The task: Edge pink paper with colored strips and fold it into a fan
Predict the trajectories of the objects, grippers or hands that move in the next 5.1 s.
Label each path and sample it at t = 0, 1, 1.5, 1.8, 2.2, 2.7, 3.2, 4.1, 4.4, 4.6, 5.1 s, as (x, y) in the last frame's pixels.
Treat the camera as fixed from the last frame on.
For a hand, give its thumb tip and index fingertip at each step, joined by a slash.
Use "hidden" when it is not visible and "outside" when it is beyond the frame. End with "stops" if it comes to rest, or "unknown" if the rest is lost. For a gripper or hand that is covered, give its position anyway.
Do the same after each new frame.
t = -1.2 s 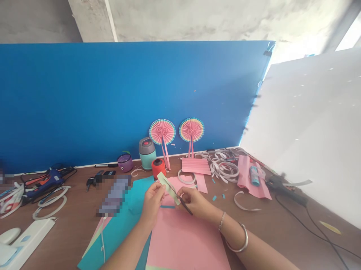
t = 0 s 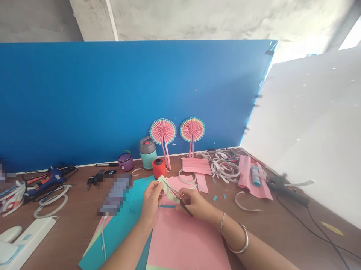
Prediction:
black-handled scissors: (180, 200) (180, 199) (180, 198) (180, 198) (180, 198) (200, 177) (205, 173) (203, 175) stops
wide light green paper strip: (168, 189) (168, 189) (168, 189) (169, 189) (165, 187) (151, 180) (151, 182) (153, 188) stops
narrow light green paper strip: hidden hidden hidden hidden (175, 198) (182, 185) (182, 185) (178, 185) (177, 183) (180, 180) (178, 188)
left hand: (163, 183)/(161, 191) (165, 184)/(163, 192) (167, 185)/(164, 192) (167, 185)/(165, 192) (159, 182)/(158, 187) (143, 181)/(139, 178) (155, 185)/(158, 174) (182, 249)/(184, 224) (180, 251)/(182, 223) (180, 251)/(182, 223) (178, 250)/(182, 224)
right hand: (176, 211)/(179, 202) (177, 209)/(179, 201) (178, 209)/(179, 201) (178, 209)/(179, 201) (178, 211)/(180, 199) (204, 182)/(203, 177) (210, 179)/(207, 173) (190, 186)/(189, 188) (189, 187)/(185, 189) (190, 188)/(186, 188) (186, 192)/(184, 194)

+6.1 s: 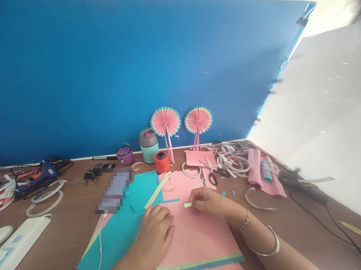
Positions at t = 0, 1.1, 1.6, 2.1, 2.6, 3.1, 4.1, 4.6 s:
narrow light green paper strip: (188, 205) (173, 201) stops
left hand: (170, 222)/(175, 228) (157, 199)/(157, 206) (155, 204)/(154, 209) (154, 205)/(154, 210) (153, 205)/(154, 210) (154, 205)/(155, 210) (153, 206)/(154, 210) (146, 205)/(153, 201)
right hand: (196, 206)/(193, 208) (191, 201)/(188, 204) (190, 199)/(187, 200) (189, 200)/(187, 200) (190, 200)/(187, 200) stops

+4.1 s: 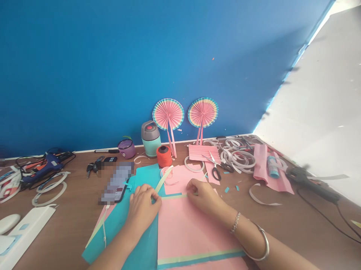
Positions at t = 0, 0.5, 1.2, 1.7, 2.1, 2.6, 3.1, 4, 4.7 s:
narrow light green paper strip: (175, 197) (175, 196) (180, 196) (181, 195) (180, 196) (181, 196) (180, 197) (184, 196) (184, 195)
left hand: (155, 199)/(156, 203) (148, 198)/(155, 194) (180, 221)/(178, 199) (180, 221)/(179, 198) (180, 221)/(182, 200) (180, 221)/(184, 202) (180, 221)/(185, 202) unknown

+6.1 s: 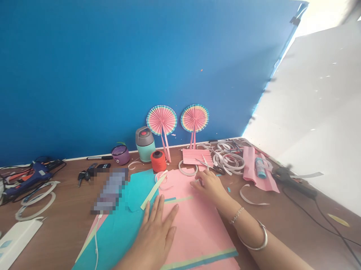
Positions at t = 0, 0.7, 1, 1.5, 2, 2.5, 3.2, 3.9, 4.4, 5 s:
black-handled scissors: (207, 166) (207, 168) (209, 169) (204, 165) (198, 167) (199, 167) (181, 205) (181, 202) stops
small teal paper piece: (141, 190) (141, 190) (141, 190) (141, 190) (139, 189) (137, 184) (143, 180) (146, 180) stops
left hand: (172, 226)/(177, 206) (135, 195)/(138, 183) (136, 193)/(131, 181) (137, 193)/(129, 180) (138, 196)/(133, 181) (126, 189)/(124, 171) (138, 187)/(132, 178) (141, 188)/(134, 180) stops
right hand: (195, 183)/(197, 181) (211, 174)/(210, 172) (212, 175)/(214, 173) (207, 169)/(204, 160) (199, 174)/(197, 163) (199, 175)/(196, 166) (180, 211)/(179, 205) (178, 209)/(177, 201) stops

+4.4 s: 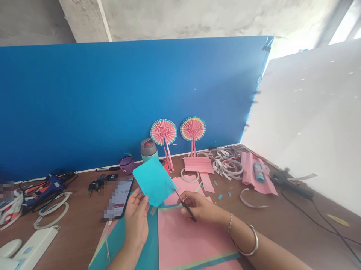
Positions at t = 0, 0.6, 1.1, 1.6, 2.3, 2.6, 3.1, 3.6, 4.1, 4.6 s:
small teal paper piece: (154, 181) (154, 181) (154, 180) (154, 181) (149, 185) (147, 185) (148, 185) stops
left hand: (147, 194)/(141, 188) (148, 194)/(142, 188) (149, 194)/(142, 189) (149, 194)/(142, 188) (148, 192)/(148, 194) (146, 192)/(145, 194) (147, 192)/(147, 194) stops
right hand: (181, 212)/(181, 206) (180, 213)/(180, 205) (181, 215)/(180, 205) (181, 214)/(181, 205) (182, 219)/(181, 208) (181, 222)/(181, 210) (182, 218)/(181, 208) stops

